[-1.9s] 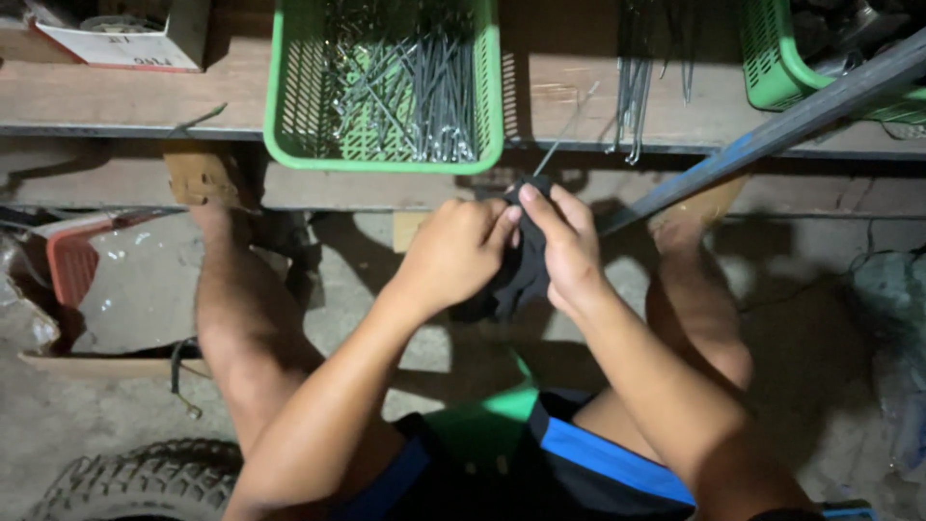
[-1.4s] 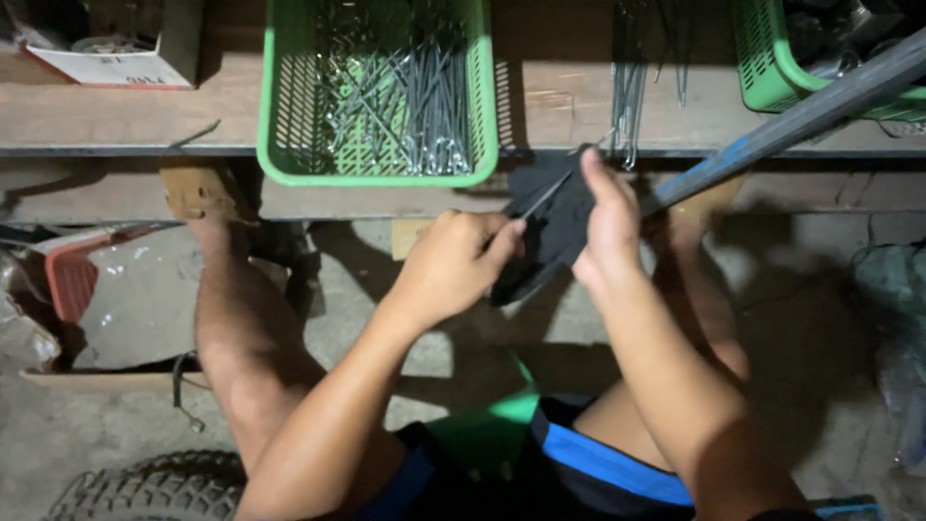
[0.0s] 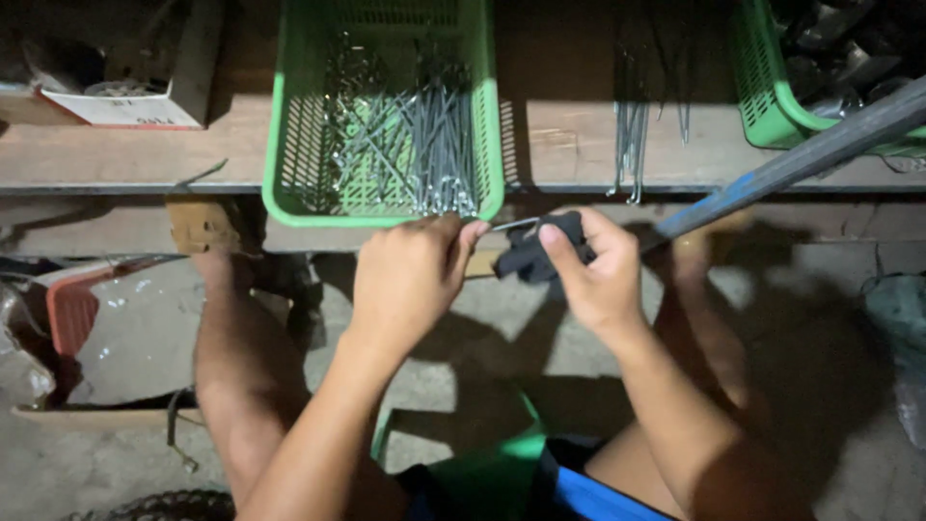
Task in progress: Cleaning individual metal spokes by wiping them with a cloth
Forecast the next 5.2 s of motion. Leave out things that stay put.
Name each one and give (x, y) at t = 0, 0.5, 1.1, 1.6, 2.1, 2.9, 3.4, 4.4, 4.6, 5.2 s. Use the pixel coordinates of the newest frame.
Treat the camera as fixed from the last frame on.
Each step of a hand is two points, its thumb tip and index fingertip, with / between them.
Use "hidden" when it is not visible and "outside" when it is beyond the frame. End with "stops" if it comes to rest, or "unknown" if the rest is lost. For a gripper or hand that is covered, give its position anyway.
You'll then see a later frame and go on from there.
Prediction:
black cloth: (538, 249) (547, 306) (601, 247) (548, 296) (554, 322) (630, 256) (522, 339) (532, 283) (519, 279) (507, 336)
thin metal spoke: (509, 226) (536, 255) (503, 258) (527, 246) (504, 295) (505, 260) (496, 279) (523, 248) (528, 290) (492, 266)
left hand: (474, 238)/(452, 255) (508, 255)/(480, 292) (462, 301)/(452, 291) (500, 258)/(482, 272) (500, 278)/(472, 303) (478, 286)/(474, 279) (476, 294)/(473, 283) (512, 263)/(492, 289) (497, 241)/(480, 258) (423, 194)/(435, 240)
right hand: (539, 229)/(536, 222) (568, 242)/(561, 266) (530, 245)/(559, 268) (585, 219)/(584, 245) (520, 310)/(550, 329) (525, 240)/(541, 263) (518, 284)/(540, 311) (544, 224)/(525, 225) (520, 254)/(514, 277) (511, 288)/(518, 319)

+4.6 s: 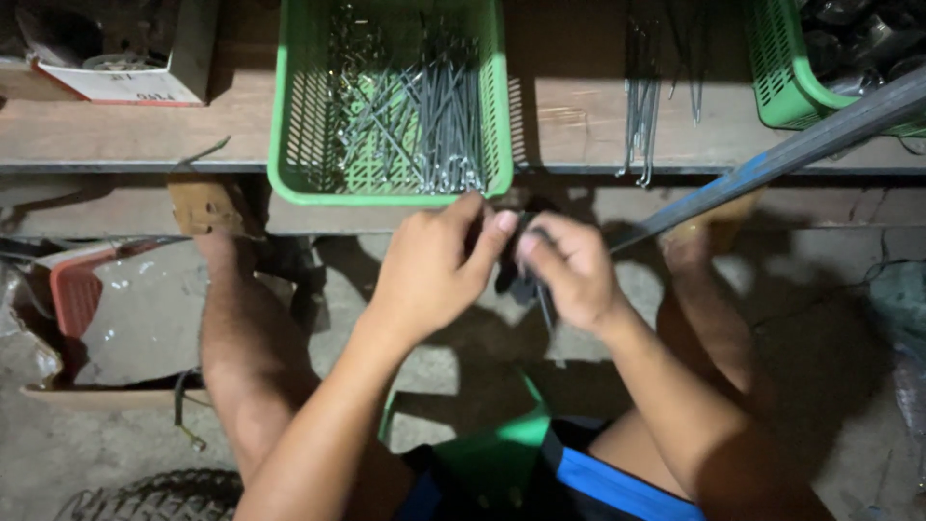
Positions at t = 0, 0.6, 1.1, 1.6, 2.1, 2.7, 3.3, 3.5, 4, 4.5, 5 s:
black cloth: (524, 263) (511, 322) (517, 304) (520, 299) (525, 294) (568, 255) (596, 215) (593, 227) (585, 229) (519, 266) (505, 275)
thin metal spoke: (532, 275) (496, 250) (459, 222) (492, 234) (545, 283) (516, 189) (534, 201) (572, 222) hidden hidden hidden
left hand: (502, 225)/(484, 242) (426, 175)/(437, 223) (398, 162)/(402, 220) (437, 179)/(438, 229) (494, 221)/(469, 265) (439, 187)/(430, 205) (440, 198)/(423, 250) (481, 270)/(459, 288) (430, 186)/(409, 218) (436, 151)/(418, 163) (462, 164)/(444, 171)
right hand: (525, 238)/(518, 261) (516, 273)/(522, 305) (509, 265)/(515, 296) (509, 256)/(519, 289) (515, 251)/(526, 280) (610, 167)/(601, 200) (657, 180)/(618, 211) (685, 159)/(631, 195) (657, 152)/(618, 168) (557, 185)/(534, 203) (497, 214)/(475, 175)

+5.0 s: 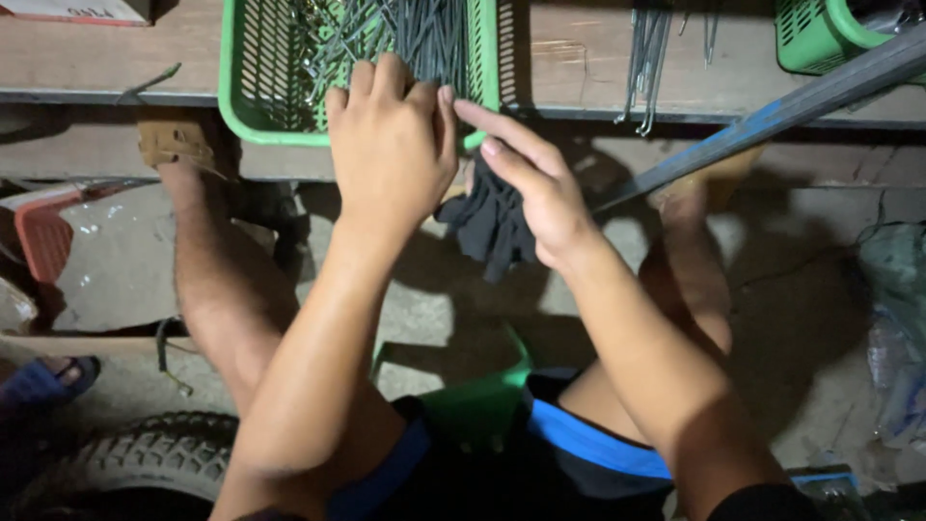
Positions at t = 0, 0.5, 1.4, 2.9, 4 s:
black cloth: (492, 220) (559, 229) (539, 257) (536, 145) (539, 226)
thin metal spoke: hidden hidden (603, 105) (615, 79) (598, 147)
left hand: (444, 92)/(425, 101) (557, 192)/(549, 183) (574, 166)/(583, 153) (537, 163)/(539, 178) (516, 160)/(520, 209)
right hand: (483, 151)/(459, 107) (566, 157)/(555, 135) (570, 195)/(568, 170) (559, 142)/(552, 107) (589, 134)/(559, 144)

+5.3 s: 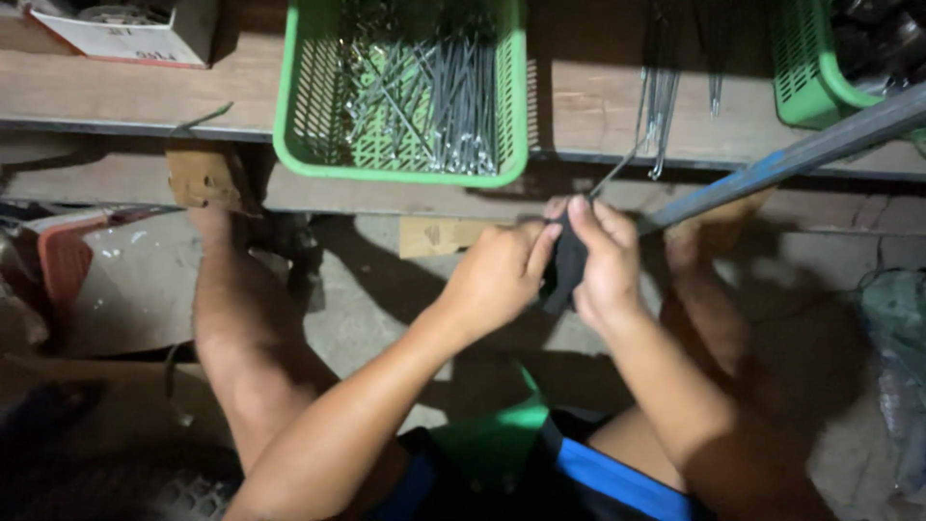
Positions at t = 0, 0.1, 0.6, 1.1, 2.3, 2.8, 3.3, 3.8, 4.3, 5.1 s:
black cloth: (564, 263) (573, 252) (606, 219) (604, 226) (592, 233) (546, 268) (586, 227) (550, 295) (589, 284) (552, 321)
thin metal spoke: (593, 194) (591, 198) (599, 198) (602, 202) (590, 202) (587, 190) (594, 196) (580, 183) (559, 242) (513, 217)
left hand: (552, 232)/(539, 267) (553, 230)/(538, 262) (541, 243)/(532, 255) (544, 246)/(529, 245) (545, 248)/(534, 245) (540, 219)/(540, 233) (551, 231)/(553, 208) (528, 208)/(532, 187) (551, 243)/(534, 248) (529, 224)/(518, 219)
right hand: (575, 194)/(555, 206) (612, 167)/(589, 178) (666, 145)/(630, 155) (687, 150)/(657, 162) (644, 156)/(619, 166) (562, 197)/(543, 202) (637, 162)/(609, 170) (567, 198)/(563, 217) (584, 224)/(589, 260) (596, 212)/(598, 258)

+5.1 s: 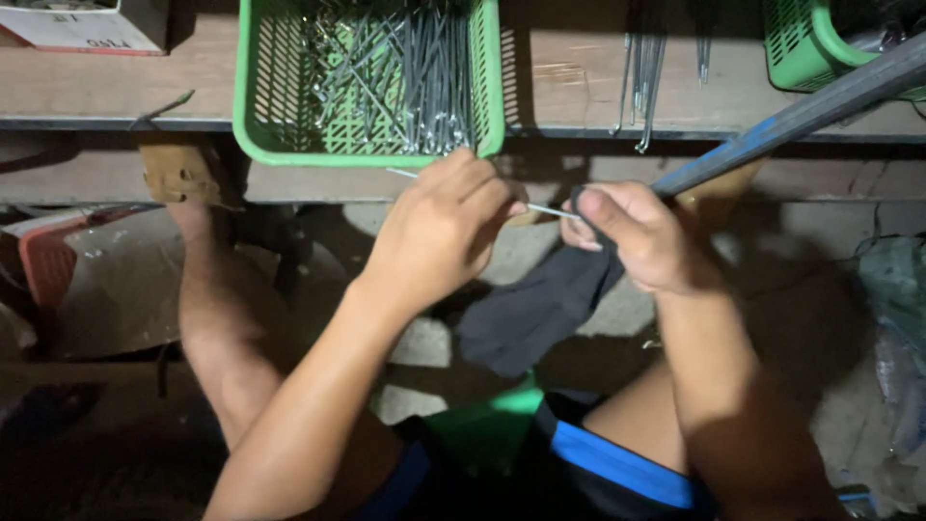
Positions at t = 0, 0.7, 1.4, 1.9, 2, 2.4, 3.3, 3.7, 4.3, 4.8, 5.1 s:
black cloth: (543, 304) (560, 246) (560, 216) (559, 266) (575, 263) (560, 245) (557, 243) (540, 288) (555, 261) (568, 240) (554, 285)
thin metal spoke: (499, 198) (516, 203) (544, 169) (524, 214) (524, 217) (520, 210) (515, 207) (524, 203) (528, 208) (532, 212) (556, 199)
left hand: (515, 205)/(503, 200) (507, 192)/(512, 193) (533, 199)/(549, 174) (517, 221)/(502, 219) (514, 225)/(494, 219) (499, 214)/(494, 219) (489, 214)/(494, 223) (520, 208)/(513, 195) (574, 271)/(553, 274) (511, 218)/(492, 220) (537, 218)/(510, 236)
right hand: (586, 189)/(589, 237) (554, 174)/(573, 213) (615, 121)/(583, 165) (589, 180)/(598, 228) (582, 195)/(608, 245) (550, 194)/(578, 216) (542, 184)/(558, 226) (580, 163)/(593, 207) (568, 294)/(577, 298) (569, 193)/(575, 231) (627, 155)/(607, 181)

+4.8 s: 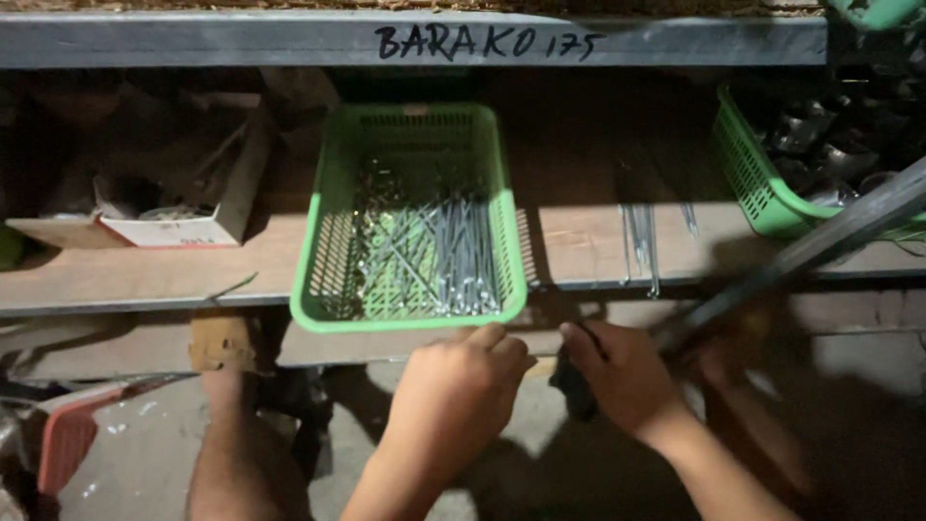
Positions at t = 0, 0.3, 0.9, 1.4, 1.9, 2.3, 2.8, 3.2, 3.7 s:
black cloth: (576, 379) (570, 424) (582, 393) (581, 369) (556, 399) (557, 416) (578, 335) (542, 351) (528, 412)
thin metal spoke: (538, 356) (558, 344) (549, 354) (531, 354) (537, 345) (543, 338) (529, 351) (541, 331) (551, 401)
left hand: (519, 364)/(503, 366) (541, 363)/(520, 380) (531, 366)/(515, 380) (497, 374)/(506, 366) (501, 350)/(505, 339) (526, 347)/(512, 348) (508, 354)/(505, 348) (530, 344)/(530, 354) (528, 356)/(510, 372)
right hand: (569, 336)/(582, 370) (614, 302)/(602, 324) (594, 317)/(597, 357) (557, 329)/(594, 354) (560, 307)/(566, 350) (585, 306)/(604, 355) (554, 321)/(584, 356) (552, 312)/(528, 296) (522, 394)/(516, 401)

